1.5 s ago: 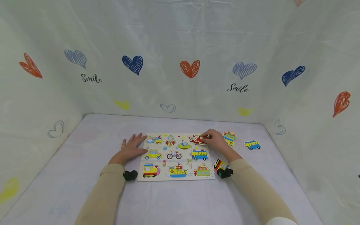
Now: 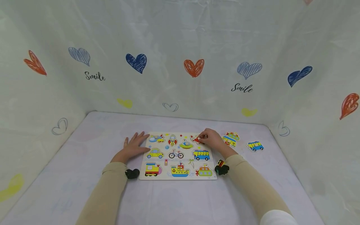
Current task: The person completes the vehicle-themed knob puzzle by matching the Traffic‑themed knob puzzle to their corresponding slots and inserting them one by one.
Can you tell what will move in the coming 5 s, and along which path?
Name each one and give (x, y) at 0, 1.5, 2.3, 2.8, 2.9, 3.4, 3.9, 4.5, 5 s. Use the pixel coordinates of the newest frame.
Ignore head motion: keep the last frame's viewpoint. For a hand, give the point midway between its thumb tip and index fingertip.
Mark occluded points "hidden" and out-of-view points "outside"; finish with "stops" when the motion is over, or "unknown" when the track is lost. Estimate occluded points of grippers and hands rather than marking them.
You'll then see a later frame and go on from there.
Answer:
yellow car puzzle piece: (216, 140) (216, 140) (216, 140) (216, 140) (216, 139) (217, 140) (217, 140) (217, 139) (208, 141)
right hand: (197, 139) (215, 150) (220, 145) (218, 141) (217, 141) (217, 140) (217, 140) (217, 139) (208, 140)

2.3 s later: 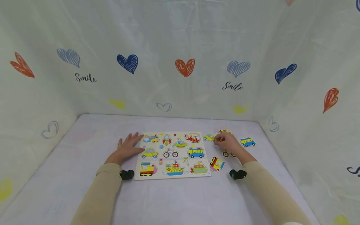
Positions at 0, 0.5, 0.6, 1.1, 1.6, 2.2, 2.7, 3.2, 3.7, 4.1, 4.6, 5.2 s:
yellow car puzzle piece: (209, 137) (209, 138) (209, 137) (210, 137) (210, 138) (210, 137) (201, 139) (186, 143) (172, 148) (160, 151) (151, 152) (149, 154)
right hand: (213, 142) (211, 139) (211, 138) (211, 138) (210, 138) (211, 137) (201, 138) (187, 143) (171, 148) (160, 150) (150, 152) (147, 153)

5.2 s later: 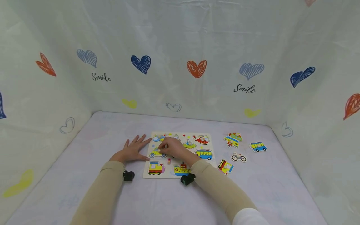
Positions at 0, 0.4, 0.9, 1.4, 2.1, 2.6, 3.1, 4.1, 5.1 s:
bicycle puzzle piece: (239, 157) (239, 157) (239, 157) (239, 157) (239, 157) (239, 157) (239, 156) (239, 155) (221, 153)
right hand: (156, 152) (155, 153) (164, 150) (178, 153) (206, 155) (226, 155) (235, 157) (237, 157) (219, 155)

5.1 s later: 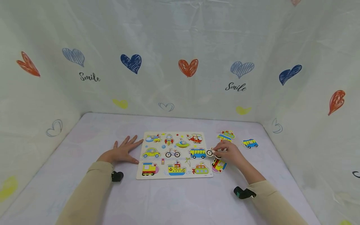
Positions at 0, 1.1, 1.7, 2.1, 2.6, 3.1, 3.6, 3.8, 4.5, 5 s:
bicycle puzzle piece: (214, 152) (183, 154) (174, 153) stops
right hand: (212, 153) (180, 155) (170, 153) (169, 153) (169, 153) (168, 154) (171, 154) (172, 155) (182, 152) (200, 151)

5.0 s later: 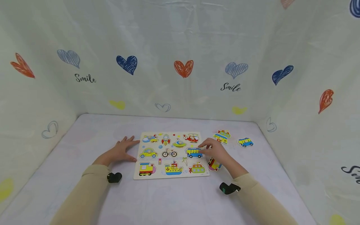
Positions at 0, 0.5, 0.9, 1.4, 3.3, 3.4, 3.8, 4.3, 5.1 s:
blue and yellow bus puzzle piece: (246, 142) (246, 142) (246, 142) (245, 141) (245, 141) (246, 141) (246, 140) (237, 139) (221, 139)
right hand: (197, 151) (217, 148) (229, 148) (239, 145) (248, 142) (248, 142) (248, 141) (238, 140) (221, 140)

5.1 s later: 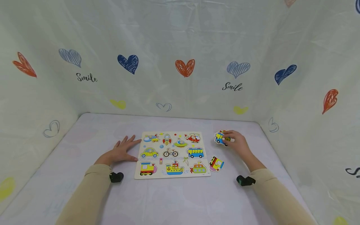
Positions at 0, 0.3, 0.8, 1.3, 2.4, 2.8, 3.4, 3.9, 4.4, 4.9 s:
blue and yellow bus puzzle piece: (222, 139) (217, 141) (207, 147) (198, 151) stops
right hand: (222, 140) (215, 142) (205, 148) (198, 153) (193, 154) (193, 154) (193, 154) (193, 154) (194, 154) (204, 158)

